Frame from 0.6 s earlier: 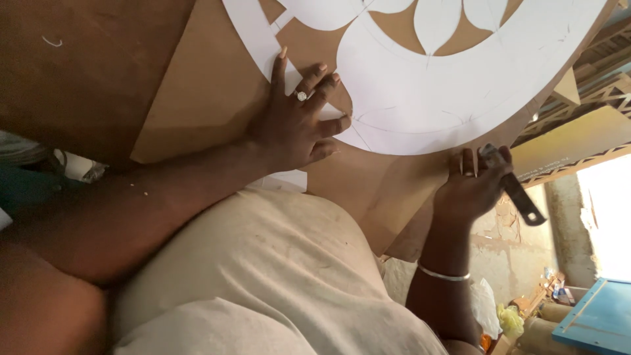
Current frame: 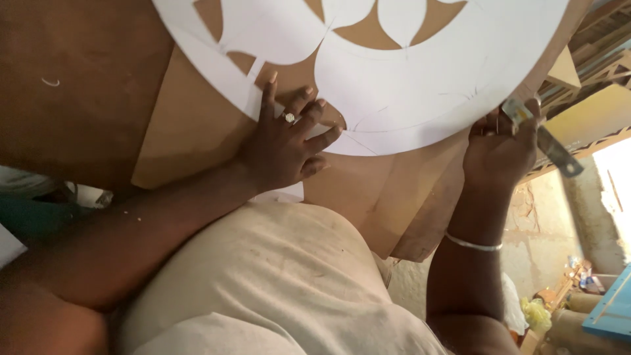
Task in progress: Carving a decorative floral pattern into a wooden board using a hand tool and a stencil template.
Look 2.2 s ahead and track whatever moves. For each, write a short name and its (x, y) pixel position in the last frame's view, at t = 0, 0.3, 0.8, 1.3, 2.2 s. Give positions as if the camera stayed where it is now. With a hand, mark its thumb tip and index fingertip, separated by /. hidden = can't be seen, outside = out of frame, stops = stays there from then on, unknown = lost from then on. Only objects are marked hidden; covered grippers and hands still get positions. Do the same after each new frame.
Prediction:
white round floral paper stencil: (386, 61) (358, 60) (366, 71) (366, 82) (368, 81)
flat metal cutting knife: (544, 139) (541, 121) (518, 151) (512, 197) (412, 149)
left hand: (325, 165)/(337, 128) (326, 164)/(332, 130) (326, 154)/(330, 120) (333, 172)/(342, 114) (337, 171)/(345, 111)
right hand: (545, 121)/(530, 101) (532, 100)/(519, 83) (500, 133)/(486, 124) (492, 171)/(479, 160) (383, 138)/(378, 138)

